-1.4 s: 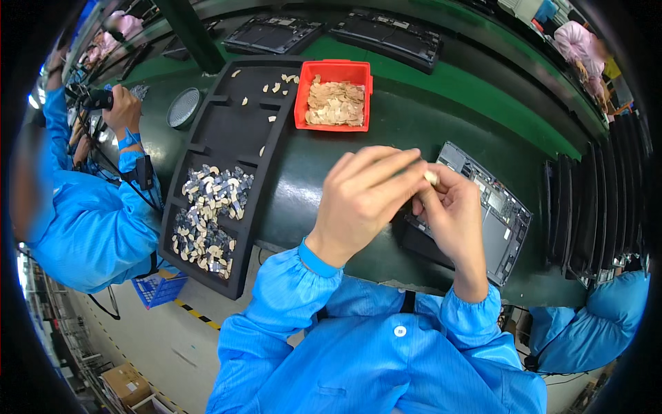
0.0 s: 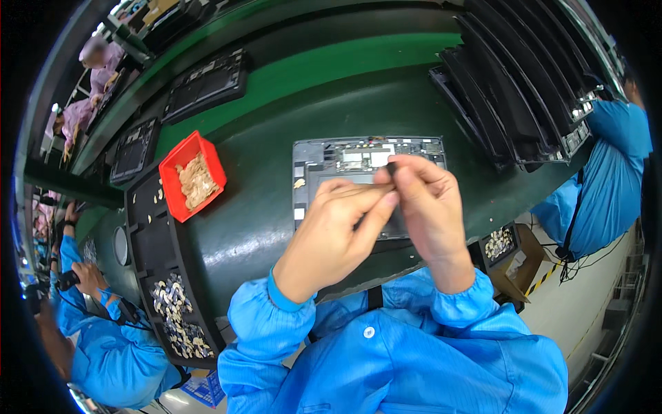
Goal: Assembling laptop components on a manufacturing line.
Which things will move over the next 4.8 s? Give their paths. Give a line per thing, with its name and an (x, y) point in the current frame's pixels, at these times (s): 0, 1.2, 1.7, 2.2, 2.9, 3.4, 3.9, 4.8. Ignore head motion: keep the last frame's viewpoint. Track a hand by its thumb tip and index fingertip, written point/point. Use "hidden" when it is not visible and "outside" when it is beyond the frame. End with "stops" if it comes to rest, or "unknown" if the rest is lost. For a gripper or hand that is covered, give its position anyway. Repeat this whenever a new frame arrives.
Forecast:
open gray laptop chassis on foam tray: (362, 186) (363, 247) (364, 248) (365, 250) (362, 239) (362, 239) (362, 239) (364, 230)
small black flex cable module: (392, 172) (407, 211) (409, 212) (409, 214) (435, 211) (429, 205) (431, 205) (423, 204)
left hand: (388, 198)/(385, 198) (384, 233)/(392, 207) unknown
right hand: (399, 172)/(384, 155) (409, 202)/(409, 202) (411, 202)/(411, 205) (411, 202)/(409, 206) (438, 197)/(433, 191) (460, 190)/(453, 184) (447, 198)/(439, 201) (434, 207)/(438, 202)

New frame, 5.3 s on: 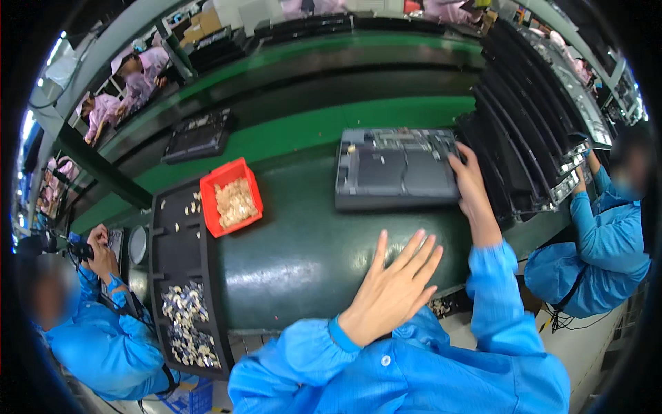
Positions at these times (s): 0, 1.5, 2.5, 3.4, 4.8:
open gray laptop chassis on foam tray: (398, 166) (267, 153) stops
open gray laptop chassis on foam tray: hidden (406, 245) (378, 229) stops
small black flex cable module: hidden hidden (277, 277) (337, 263) hidden
left hand: (432, 293)/(439, 251) (227, 294)/(222, 287) (289, 305)/(289, 294) (326, 261)/(316, 244) (252, 259)/(244, 249)
right hand: (449, 154)/(453, 145) (462, 225)/(450, 224) (276, 271)/(265, 262) (346, 267)/(338, 257) (295, 242)/(292, 238)

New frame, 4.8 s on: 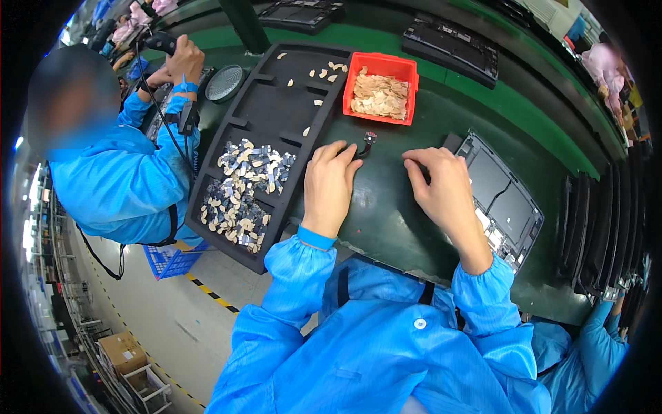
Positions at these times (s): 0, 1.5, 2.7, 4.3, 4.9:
small black flex cable module: hidden (429, 200) (515, 148) stops
small black flex cable module: (366, 145) hidden hidden hidden (437, 186)
left hand: (352, 157)/(349, 142) (411, 207)/(423, 190) (262, 159)/(261, 150) (390, 149)/(394, 147) (429, 180)/(434, 172)
right hand: (412, 165)/(408, 161) (427, 206)/(414, 196) (523, 138)/(528, 134) (418, 168)/(403, 164) (450, 187)/(435, 183)

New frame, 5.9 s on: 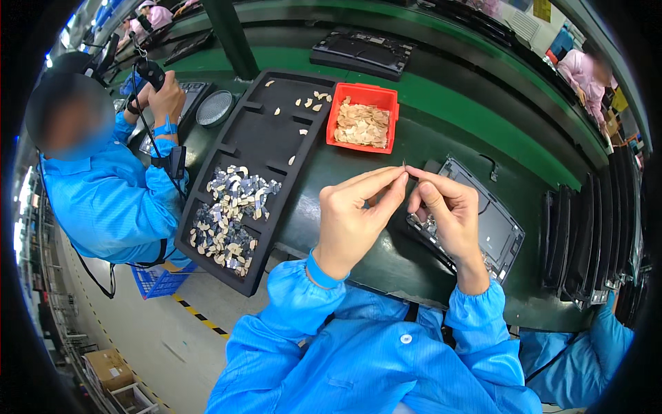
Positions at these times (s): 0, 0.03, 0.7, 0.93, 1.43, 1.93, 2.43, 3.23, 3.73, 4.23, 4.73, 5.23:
open gray laptop chassis on foam tray: (473, 219) (473, 219) (473, 219) (473, 219) (473, 219) (473, 219) (448, 243) (418, 268) (447, 279) (456, 278) (456, 275) (452, 275)
small black flex cable module: (404, 168) (404, 168) (417, 164) (412, 167) (417, 156) (509, 275) (500, 279) (454, 329) (503, 257) (497, 249) (491, 264) (479, 266)
left hand: (402, 184)/(400, 166) (401, 182)/(399, 165) (403, 166)/(411, 154) (401, 163)/(406, 154) (421, 169)/(416, 182) (416, 224)/(390, 172) (407, 219)/(400, 210) (389, 242)/(385, 189) (418, 291)/(423, 280) (465, 241)/(485, 246) (463, 260)/(478, 258) (459, 263)/(471, 256)
right hand: (421, 185)/(405, 170) (419, 186)/(404, 169) (416, 174)/(399, 173) (413, 180)/(398, 177) (433, 184)/(426, 165) (517, 276)/(514, 267) (506, 272)/(500, 265) (456, 336)/(450, 332) (507, 258)/(505, 255) (502, 248)/(499, 247) (494, 264)/(493, 264) (483, 264)/(483, 265)

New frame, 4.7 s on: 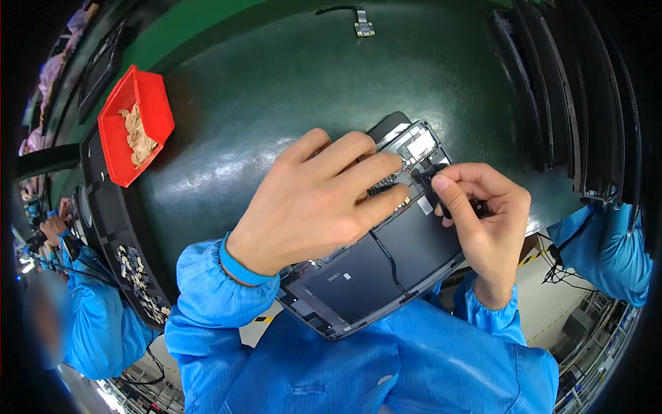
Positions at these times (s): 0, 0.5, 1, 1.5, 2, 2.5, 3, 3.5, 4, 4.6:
small black flex cable module: (431, 182) (411, 192) (410, 193) (414, 191) (410, 192) (409, 193) (410, 190) (456, 173) (446, 184) (451, 179)
left hand: (368, 206)/(398, 187) (364, 213)/(382, 190) (365, 210)/(385, 191) (364, 211)/(391, 192) (362, 213)/(385, 192) (360, 213)/(387, 193) (363, 218)/(391, 193) (445, 221)/(456, 197) (425, 209)/(442, 193) (436, 200)/(446, 183)
right hand: (437, 182)/(437, 179) (417, 187)/(419, 186) (418, 190)/(419, 186) (421, 190)/(424, 188) (417, 193)/(420, 189) (417, 191)/(420, 189) (417, 187)/(418, 191) (463, 176)/(461, 161) (484, 176)/(481, 156) (461, 182)/(457, 172)

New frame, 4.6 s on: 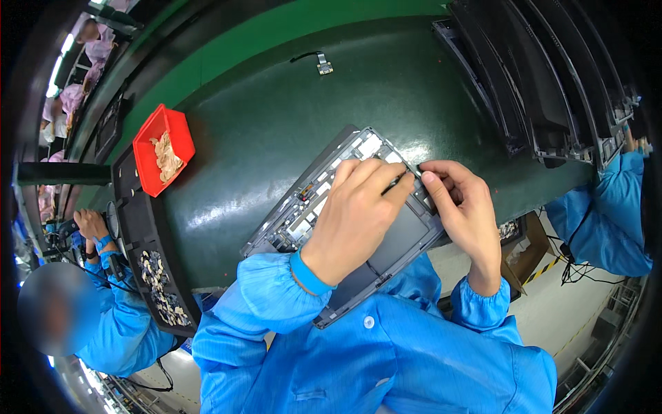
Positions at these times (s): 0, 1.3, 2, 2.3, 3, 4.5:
open gray laptop chassis on foam tray: (352, 223) (341, 213) (325, 195) (289, 3) outside hidden
small black flex cable module: (321, 59) (321, 59) (321, 59) hidden hidden (387, 175)
small black flex cable module: (415, 176) (400, 174) hidden hidden hidden hidden
left hand: (402, 194)/(407, 178) (416, 264)/(397, 191) (413, 249)/(406, 174) (372, 163)/(319, 52) unknown
right hand: (426, 177)/(425, 171) (414, 171)/(418, 170) (429, 146)/(430, 144) outside unknown

